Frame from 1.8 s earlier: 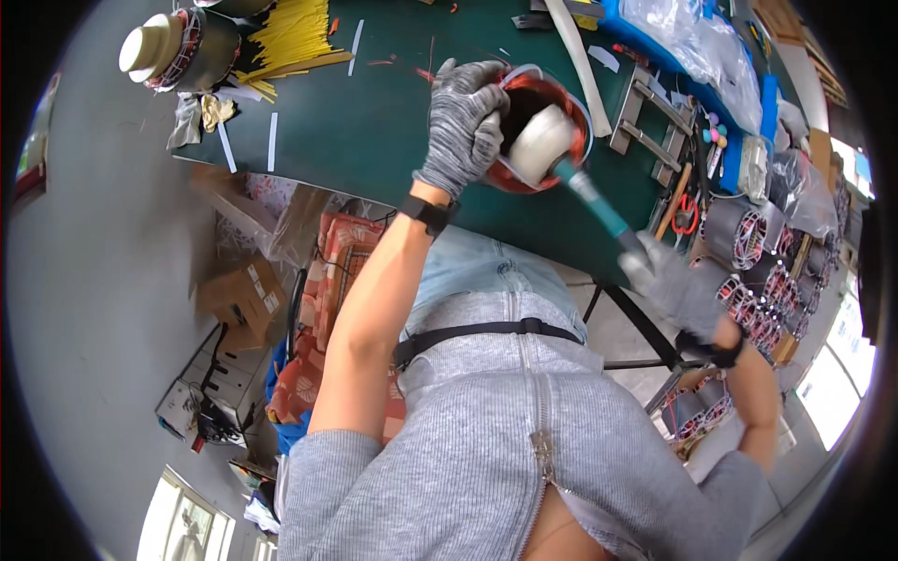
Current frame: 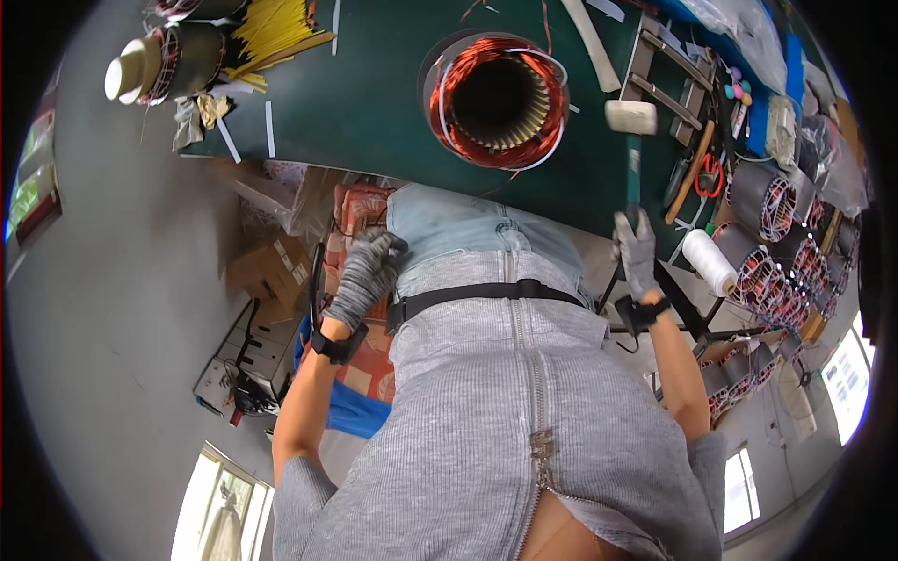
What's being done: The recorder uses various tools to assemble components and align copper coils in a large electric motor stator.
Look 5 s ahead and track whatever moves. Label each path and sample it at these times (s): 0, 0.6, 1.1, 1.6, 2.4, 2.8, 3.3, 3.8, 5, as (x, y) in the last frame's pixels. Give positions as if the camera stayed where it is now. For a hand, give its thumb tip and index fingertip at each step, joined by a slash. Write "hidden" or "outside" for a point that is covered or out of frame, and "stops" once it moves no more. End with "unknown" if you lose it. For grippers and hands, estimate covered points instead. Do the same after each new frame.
white-headed mallet with teal handle: (633, 154) (612, 156) (612, 156) (612, 156) (612, 156) (612, 156) (612, 156) (612, 156) hidden
left hand: (386, 252)/(398, 244) (380, 266)/(391, 255) (406, 347)/(413, 325) (429, 357)/(441, 342) (393, 298)/(387, 274) (392, 275)/(375, 245) (395, 275)/(380, 254) (381, 277)/(375, 259) (474, 106)/(482, 80)
right hand: (617, 213)/(621, 218) (569, 278)/(563, 266) (599, 280)/(597, 278) (591, 278)/(588, 276) (598, 304)/(589, 271) (554, 269)/(556, 244) (545, 277)/(555, 250) (573, 260)/(576, 238) (835, 147)/(816, 153)

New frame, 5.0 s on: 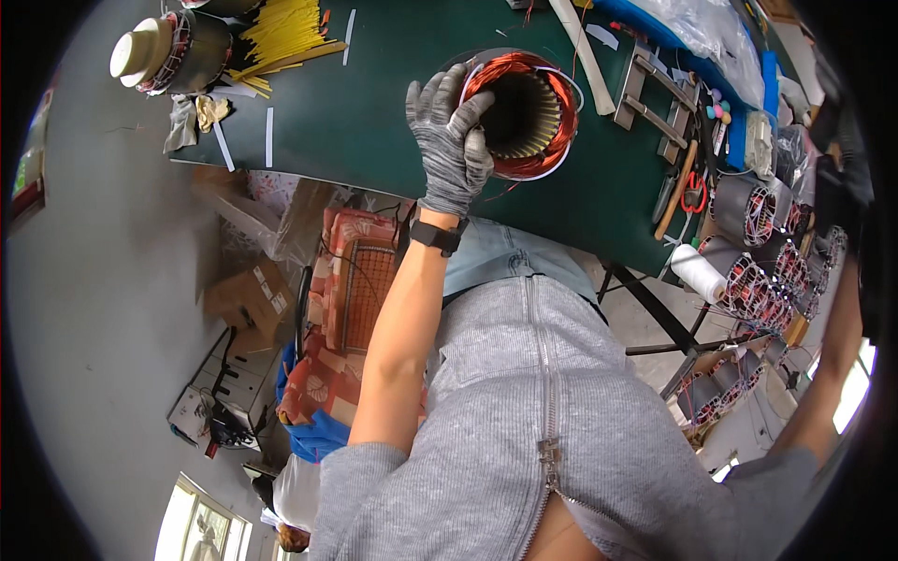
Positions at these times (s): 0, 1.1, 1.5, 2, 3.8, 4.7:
white-headed mallet with teal handle: hidden (612, 61) hidden hidden hidden (550, 146)
large motor stator with copper coils: (511, 114) (502, 116) (481, 117) (494, 113) (497, 105) (507, 113)
left hand: (487, 124)/(492, 101) (458, 108)/(468, 97) (441, 111)/(449, 97) (454, 89)/(470, 81) (486, 106)/(489, 97) (422, 93)/(426, 66)
right hand: (807, 135)/(790, 145) (671, 196)/(655, 173) (699, 108)/(670, 78) (773, 38)/(741, 15) unknown

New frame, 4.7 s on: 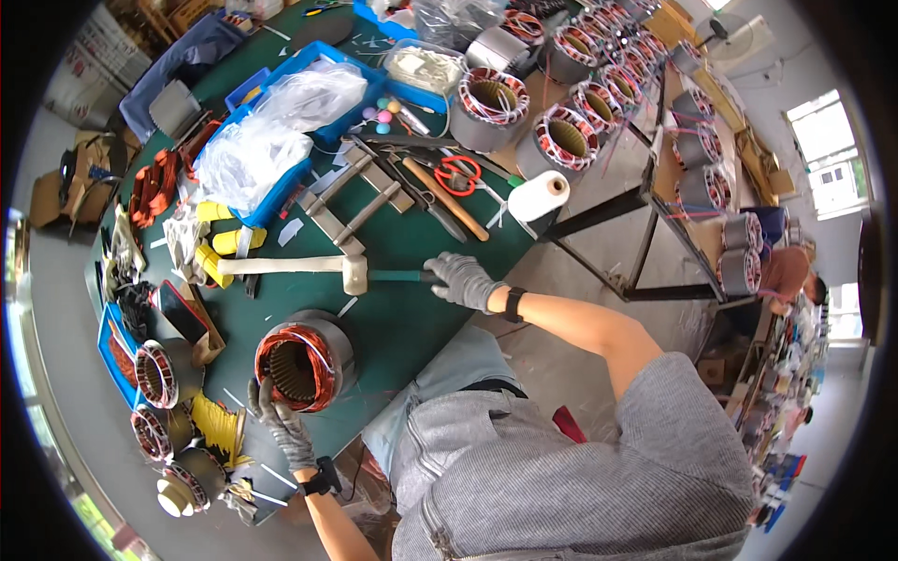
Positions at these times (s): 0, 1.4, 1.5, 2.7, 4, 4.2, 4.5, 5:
white-headed mallet with teal handle: (391, 275) (389, 244) (389, 244) (427, 246) hidden hidden (364, 256) (355, 244)
left hand: (274, 406)/(263, 387) (291, 452)/(295, 447) (289, 455)/(293, 451) outside/(417, 560) (313, 383)/(299, 376) (306, 390)/(298, 380) (302, 405)/(298, 391) (298, 387)/(289, 374)
right hand: (436, 291)/(434, 270) (445, 384)/(445, 377) (441, 386)/(442, 378) (441, 287)/(432, 268) (288, 258)/(297, 252) unknown

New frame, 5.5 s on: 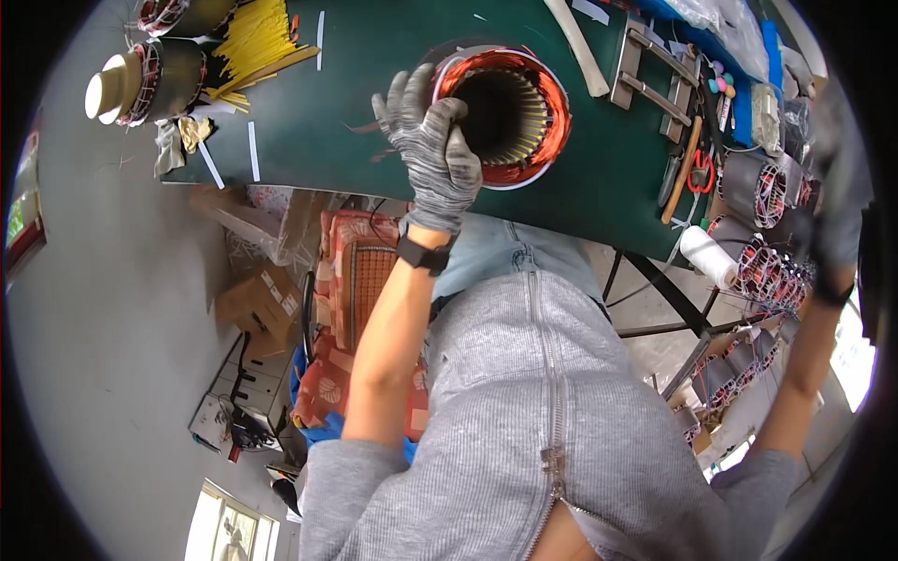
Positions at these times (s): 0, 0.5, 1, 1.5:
white-headed mallet with teal handle: (608, 70) (619, 59) (559, 157) (560, 134)
large motor stator with copper coils: (498, 115) (516, 110) (497, 108) (475, 102)
left hand: (472, 121)/(476, 106) (460, 100)/(466, 94) (449, 86)/(465, 77) (429, 82)/(442, 76)
right hand: (793, 157)/(791, 136) (732, 175)/(733, 134) (680, 222)/(690, 177) (708, 177)/(691, 129)

